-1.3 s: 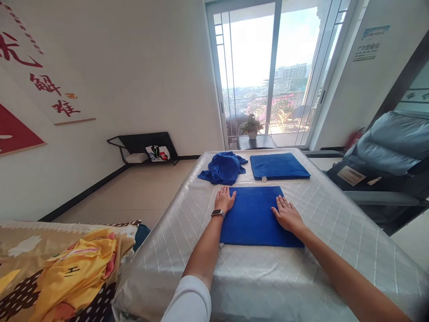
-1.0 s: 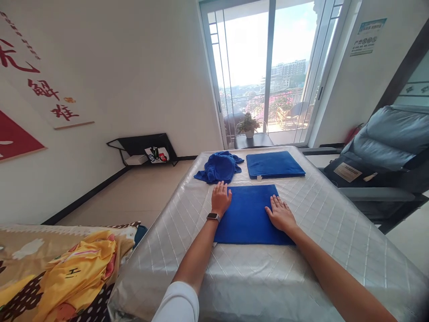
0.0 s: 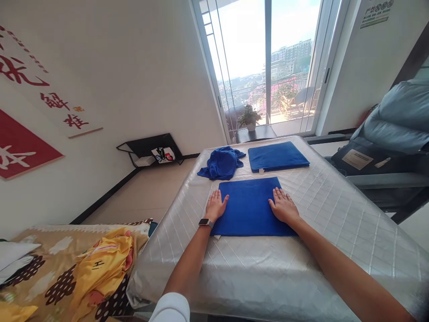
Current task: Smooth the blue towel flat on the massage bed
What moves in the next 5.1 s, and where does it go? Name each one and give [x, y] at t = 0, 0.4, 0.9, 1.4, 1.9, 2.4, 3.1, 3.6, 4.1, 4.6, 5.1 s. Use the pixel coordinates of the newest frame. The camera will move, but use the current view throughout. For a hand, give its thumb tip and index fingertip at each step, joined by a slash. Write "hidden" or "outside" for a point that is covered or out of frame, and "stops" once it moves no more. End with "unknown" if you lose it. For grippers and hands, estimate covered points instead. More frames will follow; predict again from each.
left hand: [228, 195]/[220, 190] [279, 205]/[272, 194] [237, 210]/[229, 199] [235, 210]/[228, 200] [231, 212]/[222, 202] [280, 221]/[273, 205] [231, 231]/[223, 215] [230, 232]/[223, 216] [259, 216]/[250, 204] [250, 204]/[243, 194] [235, 203]/[226, 194]
right hand: [270, 200]/[274, 190] [272, 201]/[274, 191] [270, 200]/[274, 190] [273, 214]/[276, 202] [275, 223]/[278, 209] [278, 224]/[278, 209] [276, 224]/[279, 209] [275, 217]/[276, 205] [271, 206]/[274, 195] [272, 206]/[275, 195] [272, 199]/[274, 190]

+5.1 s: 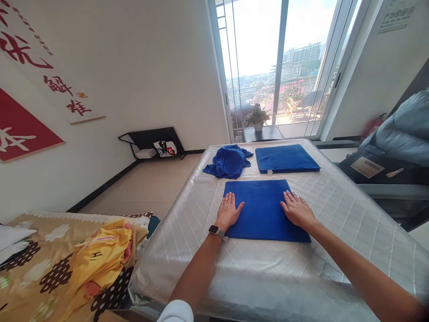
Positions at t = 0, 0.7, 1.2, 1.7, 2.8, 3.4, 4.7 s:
left hand: [243, 203]/[234, 193] [249, 204]/[242, 195] [285, 186]/[281, 181] [242, 186]/[234, 180] [246, 186]/[241, 180] [283, 186]/[279, 183] [240, 190]/[232, 184]
right hand: [282, 202]/[283, 192] [276, 188]/[280, 180] [279, 190]/[279, 181] [276, 187]/[279, 180] [277, 188]/[280, 181] [279, 189]/[279, 181] [278, 200]/[282, 191]

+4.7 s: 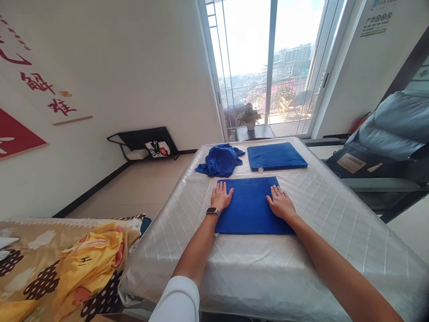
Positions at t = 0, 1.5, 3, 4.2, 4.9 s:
left hand: [231, 188]/[223, 182] [233, 204]/[225, 195] [232, 218]/[225, 204] [267, 194]/[260, 186] [233, 190]/[225, 185]
right hand: [267, 197]/[271, 187] [270, 213]/[274, 201] [271, 213]/[274, 200] [269, 196]/[272, 187] [269, 192]/[272, 184]

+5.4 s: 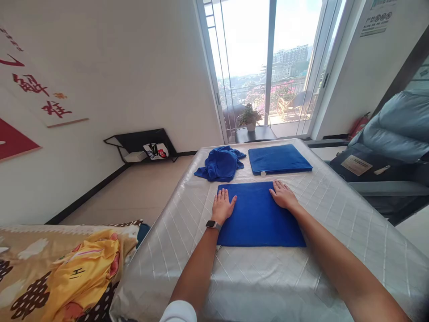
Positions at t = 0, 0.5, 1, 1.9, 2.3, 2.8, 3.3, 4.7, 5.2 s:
left hand: [236, 197]/[227, 190] [265, 195]/[258, 188] [259, 189]/[254, 183] [256, 185]/[250, 183] [271, 191]/[264, 185] [234, 191]/[225, 185] [235, 190]/[225, 185] [234, 201]/[225, 193] [234, 201]/[225, 194]
right hand: [271, 190]/[273, 182] [271, 190]/[273, 182] [271, 189]/[273, 182] [271, 189]/[273, 182] [272, 190]/[273, 182] [271, 189]/[273, 182] [272, 195]/[274, 187] [273, 199]/[274, 190] [276, 206]/[278, 196]

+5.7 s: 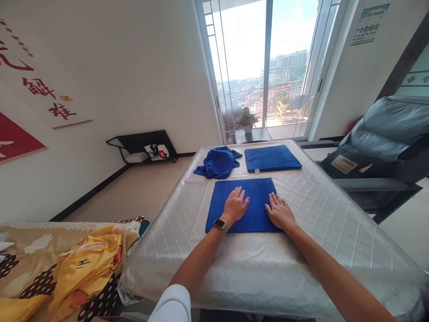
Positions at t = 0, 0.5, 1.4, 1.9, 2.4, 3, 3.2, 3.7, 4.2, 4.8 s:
left hand: [249, 198]/[245, 191] [249, 207]/[244, 196] [233, 213]/[222, 202] [274, 219]/[267, 204] [225, 224]/[217, 209] [226, 227]/[218, 211] [226, 227]/[218, 211] [269, 215]/[264, 201] [254, 201]/[247, 191] [228, 195]/[220, 190]
right hand: [266, 205]/[270, 195] [268, 206]/[269, 195] [273, 225]/[274, 213] [274, 226]/[274, 213] [274, 226]/[274, 213] [271, 210]/[272, 200] [266, 201]/[267, 192] stops

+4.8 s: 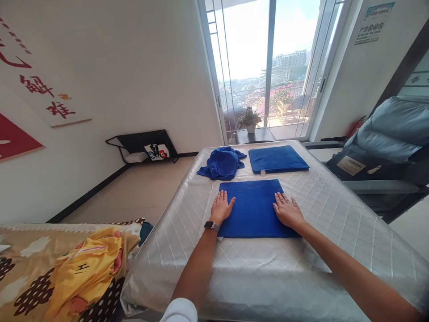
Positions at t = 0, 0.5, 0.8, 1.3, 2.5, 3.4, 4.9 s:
left hand: [235, 198]/[226, 192] [233, 199]/[224, 192] [234, 199]/[225, 192] [272, 201]/[266, 191] [231, 190]/[223, 185] [228, 190]/[223, 186] [223, 189]/[223, 185]
right hand: [275, 205]/[275, 195] [269, 191]/[273, 184] [270, 191]/[273, 184] [271, 192]/[274, 184] [270, 191]/[274, 183] [271, 190]/[275, 183] [273, 187]/[276, 181]

